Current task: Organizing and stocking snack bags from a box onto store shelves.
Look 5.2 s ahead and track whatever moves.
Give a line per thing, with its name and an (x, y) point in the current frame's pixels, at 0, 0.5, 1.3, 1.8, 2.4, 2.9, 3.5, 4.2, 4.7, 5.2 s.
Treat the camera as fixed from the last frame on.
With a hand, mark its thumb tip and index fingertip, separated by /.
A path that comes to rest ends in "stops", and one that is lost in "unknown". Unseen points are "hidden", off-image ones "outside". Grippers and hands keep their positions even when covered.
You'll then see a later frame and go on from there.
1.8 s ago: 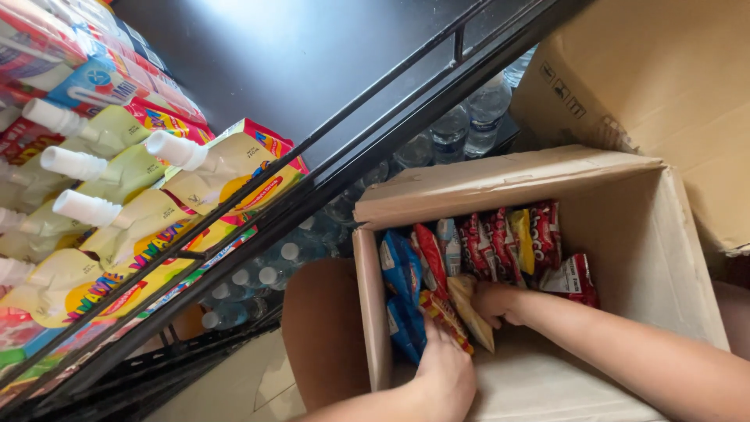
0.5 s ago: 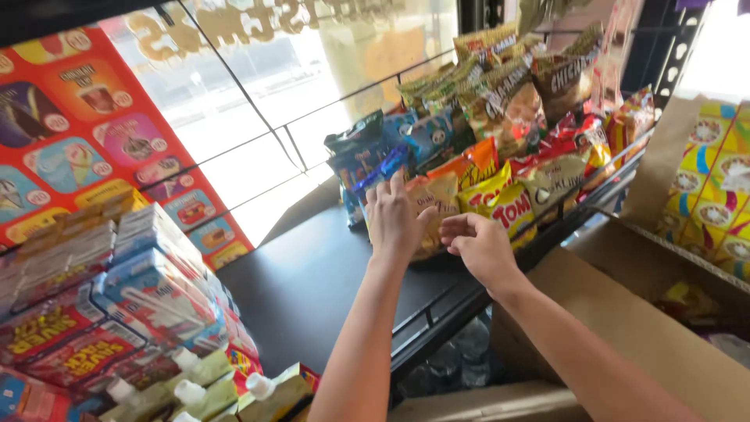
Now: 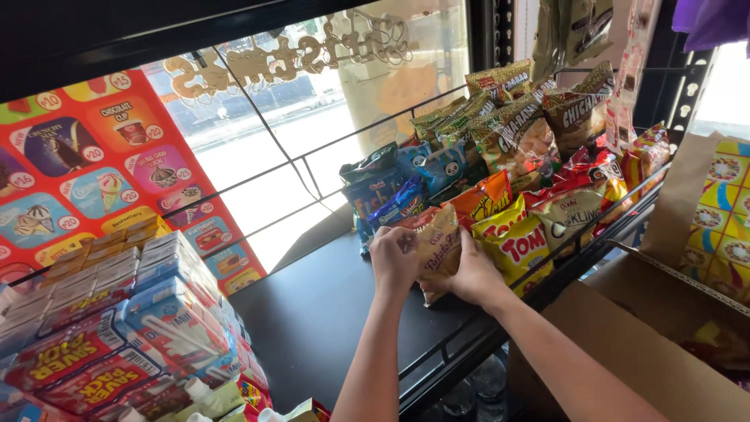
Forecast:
tan potato fries bag: (437, 253) (466, 226) (524, 266) outside outside outside outside outside outside outside
red-brown chicharron bag: (410, 223) (410, 223) (406, 257) outside outside outside outside outside outside outside
left hand: (413, 237)/(413, 231) (381, 224)/(354, 223) (411, 265)/(386, 262) outside outside outside outside outside outside outside
right hand: (425, 284)/(464, 224) (478, 235)/(462, 215) (555, 241)/(486, 246) outside/(578, 390) outside outside outside outside outside outside

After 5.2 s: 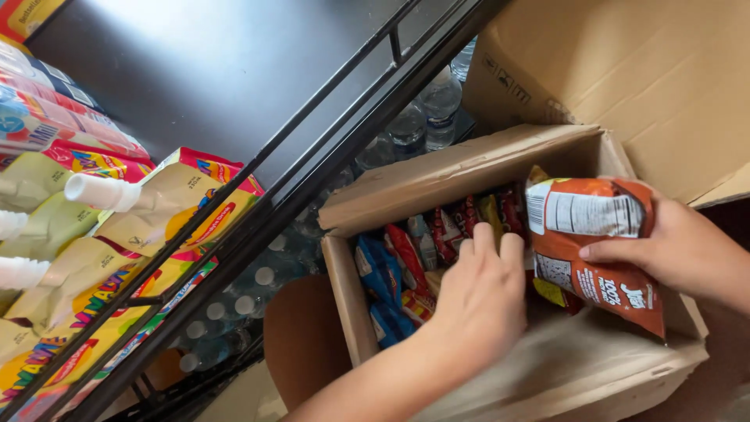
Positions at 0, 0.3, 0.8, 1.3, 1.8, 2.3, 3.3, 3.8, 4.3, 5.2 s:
red-brown chicharron bag: (592, 250) (580, 265) (551, 289) (545, 287) (533, 294) (518, 291) (516, 289) (515, 290) (520, 296) (526, 295)
left hand: (517, 304)/(518, 259) (506, 297)/(508, 292) (477, 310)/(487, 300) (471, 304)/(494, 268) (477, 303)/(493, 275) (483, 314)/(499, 271) (493, 217)/(478, 209) (497, 248)/(498, 249) (511, 257)/(507, 260) (502, 246)/(504, 248)
right hand: (587, 252)/(586, 201) (571, 259)/(589, 204) (534, 273)/(550, 244) (532, 272)/(542, 275) (513, 281)/(527, 254) (525, 298)/(527, 290) (517, 300)/(519, 305) (516, 302)/(520, 308) (538, 309)/(548, 315) (520, 309)/(533, 310)

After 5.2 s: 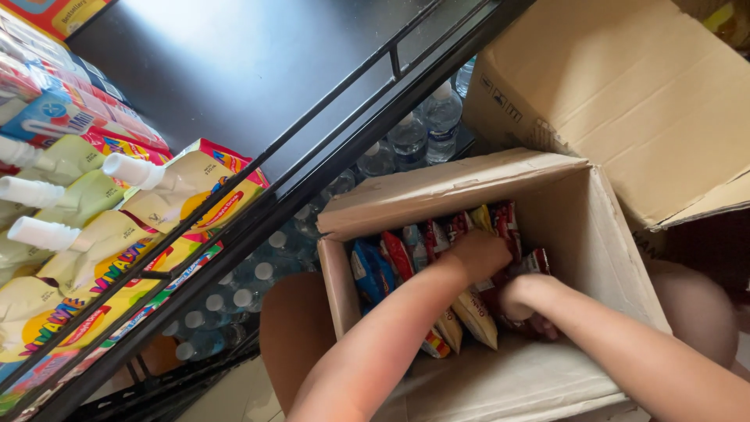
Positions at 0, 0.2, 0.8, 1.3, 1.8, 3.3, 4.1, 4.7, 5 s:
red-brown chicharron bag: (516, 312) (510, 310) hidden hidden hidden hidden (513, 372) stops
blue and yellow sweet corn bag: hidden hidden outside outside outside (490, 257) (549, 264) (535, 267) (537, 268)
teal Fishda snack bag: hidden hidden outside outside outside (251, 397) (374, 341) (414, 335) (480, 291)
left hand: (493, 262)/(495, 264) (496, 265)/(501, 262) outside outside outside (402, 303)/(279, 258) (411, 359)/(363, 314) (433, 359)/(390, 310) (491, 322)/(447, 280)
right hand: (508, 325)/(522, 327) (494, 305)/(505, 305) (493, 11)/(509, 6) outside outside (559, 231)/(502, 199) (540, 286)/(550, 209) (536, 280)/(556, 232) (535, 274)/(558, 237)

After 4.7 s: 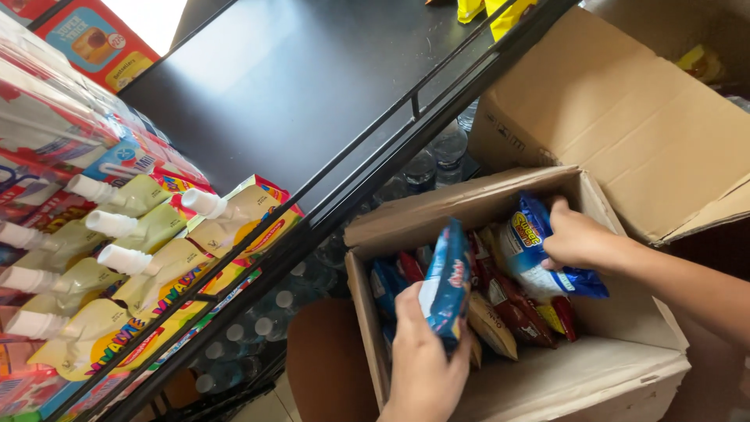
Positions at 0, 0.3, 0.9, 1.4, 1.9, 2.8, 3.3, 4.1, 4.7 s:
blue and yellow sweet corn bag: (546, 249) (551, 251) (568, 247) (586, 278) (589, 251) stops
teal Fishda snack bag: (446, 285) (499, 253) (523, 241) (518, 242) (514, 244) hidden hidden hidden (542, 279)
left hand: (460, 321)/(419, 278) (510, 290)/(467, 256) (544, 285)/(498, 247) (534, 297)/(491, 246) (522, 291)/(472, 231) outside outside outside outside
right hand: (548, 260)/(562, 215) (547, 255)/(565, 220) (562, 249)/(569, 224) (521, 240)/(549, 209) (515, 242)/(539, 215) (385, 8)/(393, 4) (372, 73)/(381, 74) (365, 46)/outside outside

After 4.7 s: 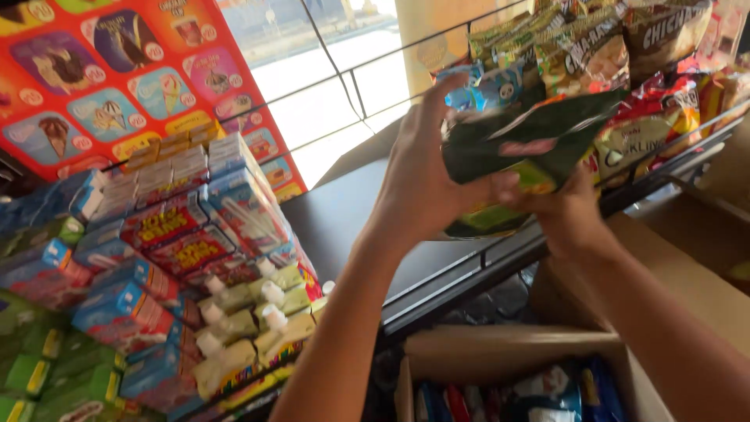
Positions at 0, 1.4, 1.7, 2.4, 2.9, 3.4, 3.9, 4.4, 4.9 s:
dark green Piattos bag: (521, 158) (511, 402) (511, 402) (523, 401) hidden hidden hidden hidden hidden
bunch of Tomi, Vcut and Crackling snack bags: (633, 141) (633, 141) (633, 141) (633, 141) (633, 141) (633, 141) (579, 162) (481, 227) (423, 262)
left hand: (519, 195)/(467, 97) (484, 363)/(511, 382) (483, 367)/(517, 391) (486, 371)/(478, 378) (585, 232)/(540, 173) (530, 145)/(462, 135) (528, 164)/(463, 157) (429, 192)/(424, 188) (366, 227)/(346, 225)
right hand: (509, 201)/(512, 154) (514, 383)/(538, 359) (530, 387)/(557, 388) (532, 415)/(544, 401) (605, 289)/(628, 251) (642, 122)/(689, 107) (619, 128)/(660, 117) (524, 184)/(546, 179) (506, 186)/(528, 192)

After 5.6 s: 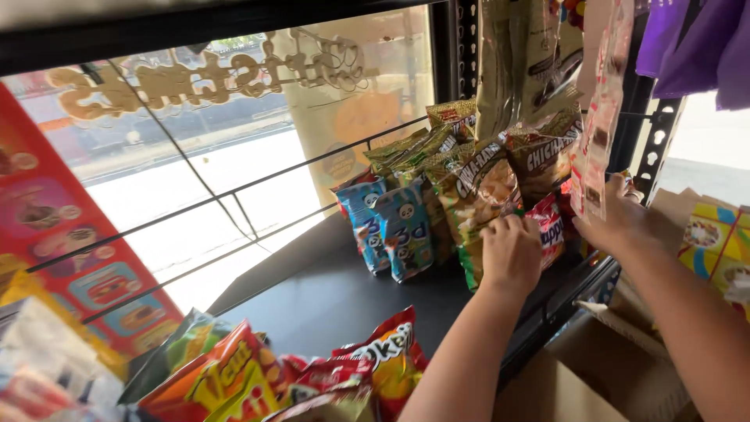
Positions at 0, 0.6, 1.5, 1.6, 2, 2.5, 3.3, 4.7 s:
red Chippy bag: (544, 232) (556, 226) (358, 289) (307, 292) (249, 314) (250, 316) (257, 351) (257, 351)
bunch of red and yellow striped snack bags: (609, 202) (607, 206) (487, 264) (469, 258) (314, 309) (333, 300) (379, 306) (379, 306)
gold and green Chicha-babas bag: (480, 205) (480, 205) (480, 205) (480, 205) (480, 205) (480, 205) (499, 233) (501, 230)
left hand: (524, 241)/(515, 229) (540, 249)/(537, 216) (385, 293)/(370, 285) (337, 299)/(320, 292) (287, 339)/(280, 309) (302, 263)/(303, 244) (386, 246)/(336, 223) (375, 233)/(351, 231)
right hand: (582, 224)/(596, 196) (569, 219)/(570, 201) (458, 265)/(462, 249) (439, 257)/(442, 244) (321, 314)/(314, 287) (365, 264)/(353, 249) (412, 267)/(440, 262) (396, 261)/(404, 252)

